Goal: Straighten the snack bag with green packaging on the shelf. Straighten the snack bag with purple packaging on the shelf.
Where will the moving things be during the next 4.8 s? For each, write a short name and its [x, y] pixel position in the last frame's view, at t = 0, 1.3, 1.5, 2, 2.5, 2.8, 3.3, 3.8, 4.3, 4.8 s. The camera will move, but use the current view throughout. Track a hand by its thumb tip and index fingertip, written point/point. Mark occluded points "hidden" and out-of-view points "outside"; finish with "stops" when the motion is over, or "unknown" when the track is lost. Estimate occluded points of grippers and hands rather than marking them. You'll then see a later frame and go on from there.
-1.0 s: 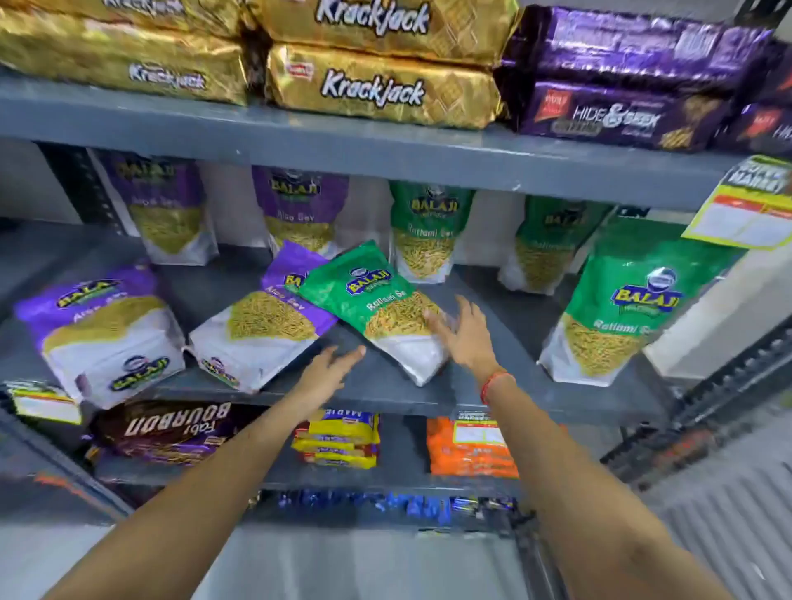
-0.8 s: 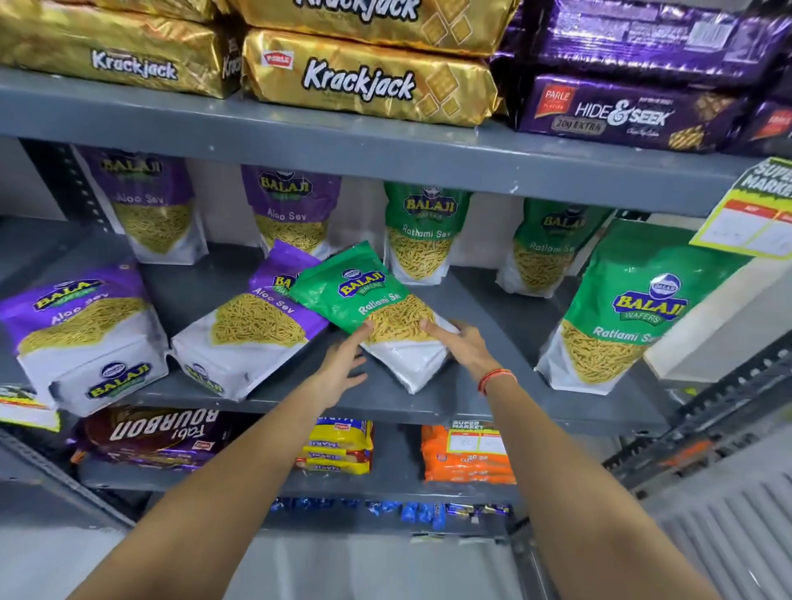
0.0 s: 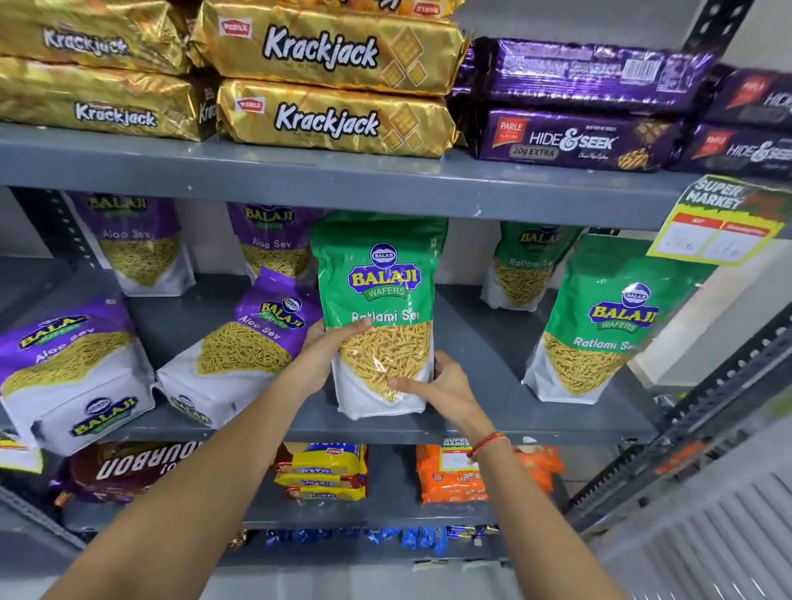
green Balaji Ratlami Sev bag: [381, 315] [459, 310] [455, 310] [461, 317] stops
purple Balaji Aloo Sev bag: [241, 350] [241, 350] [241, 350] [255, 347] [256, 350] [256, 305] [248, 295] [264, 296] [250, 287] [250, 287]
purple Balaji Aloo Sev bag: [72, 371] [72, 371] [72, 371] [72, 371] [72, 371] [72, 371] [72, 371] [72, 371] [72, 371] [90, 369]
left hand: [375, 324]/[356, 317] [426, 260]/[431, 253] [399, 265]/[400, 258] [209, 324]/[190, 323] [231, 349]/[227, 362] [214, 328]/[231, 332] [222, 326]/[226, 315] [244, 344]/[239, 322] [200, 322]/[183, 299] [8, 366]/outside
right hand: [388, 385]/[407, 360] [445, 376]/[470, 342] [447, 373]/[485, 346] [300, 362]/[318, 368] [244, 389]/[256, 380] [251, 371]/[276, 338] [253, 359]/[280, 319] [279, 356]/[304, 310] [279, 339]/[291, 331] [85, 351]/[129, 371]

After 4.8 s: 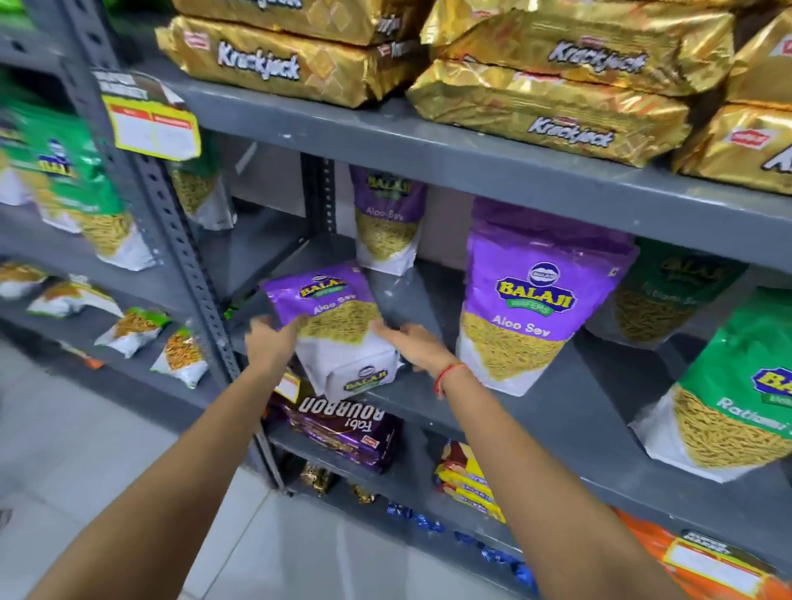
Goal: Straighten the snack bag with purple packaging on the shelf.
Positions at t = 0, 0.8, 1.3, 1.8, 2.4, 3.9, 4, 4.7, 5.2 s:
purple Balaji Aloo Sev bag: [530, 301] [530, 301] [530, 301] [530, 301] [530, 301] [525, 309] [525, 309] [506, 316] [507, 314]
purple Balaji Aloo Sev bag: [334, 325] [350, 270] [351, 262] [372, 265] [362, 265] [329, 258] stops
left hand: [307, 315]/[283, 326] [347, 334]/[341, 315] [346, 322]/[340, 305] [340, 324]/[340, 294] [336, 335]/[329, 307] [476, 382]/[465, 341] [483, 380]/[472, 347] [464, 383]/[453, 356] [498, 410]/[493, 404]
right hand: [368, 321]/[384, 344] [364, 334]/[388, 323] [362, 326]/[389, 314] [355, 333]/[392, 312] [348, 340]/[386, 315] [500, 376]/[538, 350] [503, 379]/[527, 353] [489, 392]/[515, 374] [581, 429]/[604, 424]

